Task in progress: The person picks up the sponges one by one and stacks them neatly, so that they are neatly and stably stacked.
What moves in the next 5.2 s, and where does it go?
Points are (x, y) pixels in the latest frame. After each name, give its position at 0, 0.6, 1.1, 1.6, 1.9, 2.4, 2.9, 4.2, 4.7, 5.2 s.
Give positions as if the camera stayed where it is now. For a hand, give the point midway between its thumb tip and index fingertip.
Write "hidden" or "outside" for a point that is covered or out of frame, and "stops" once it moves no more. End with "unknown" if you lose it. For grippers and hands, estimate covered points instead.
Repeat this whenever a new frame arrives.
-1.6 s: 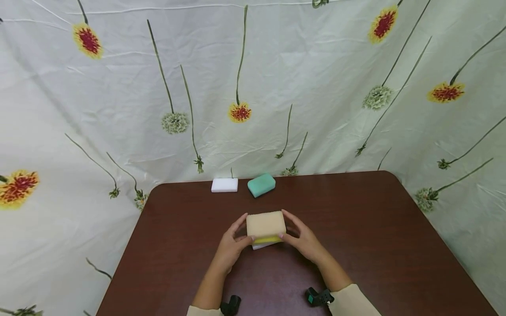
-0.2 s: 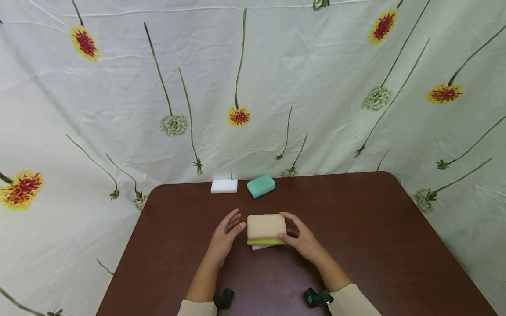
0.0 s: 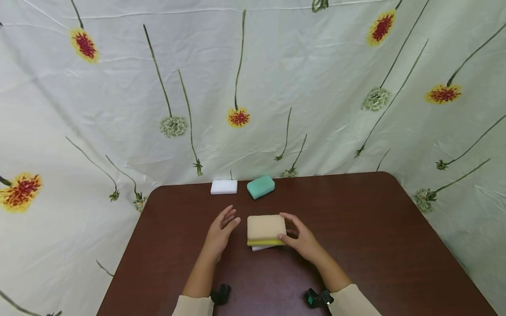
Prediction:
white sponge: (224, 187) (224, 187) (224, 187) (224, 187) (224, 187) (224, 187) (227, 186) (232, 200) stops
left hand: (227, 211) (216, 198) (211, 195) (206, 193) (205, 193) (207, 192) (209, 193) (212, 197) (215, 201) (215, 201)

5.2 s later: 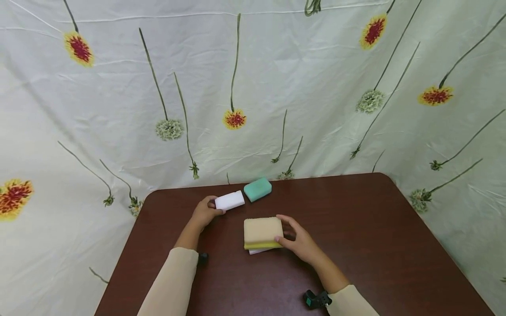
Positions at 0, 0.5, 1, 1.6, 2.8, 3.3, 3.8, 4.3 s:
white sponge: (229, 201) (233, 199) (241, 208) (254, 218) (262, 227) (263, 228) (265, 226) (266, 226)
left hand: (211, 204) (214, 202) (221, 208) (233, 217) (242, 226) (243, 227) stops

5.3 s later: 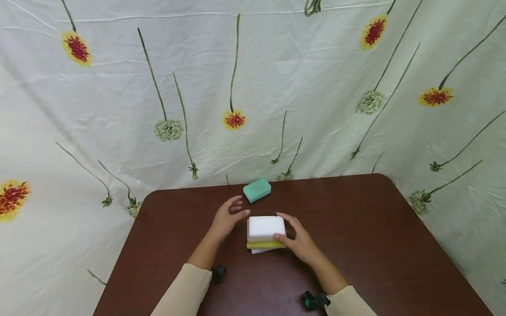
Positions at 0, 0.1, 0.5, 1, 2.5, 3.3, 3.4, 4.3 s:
left hand: (236, 202) (235, 200) (232, 196) (236, 194) (239, 193) (237, 193) (236, 193) (234, 189)

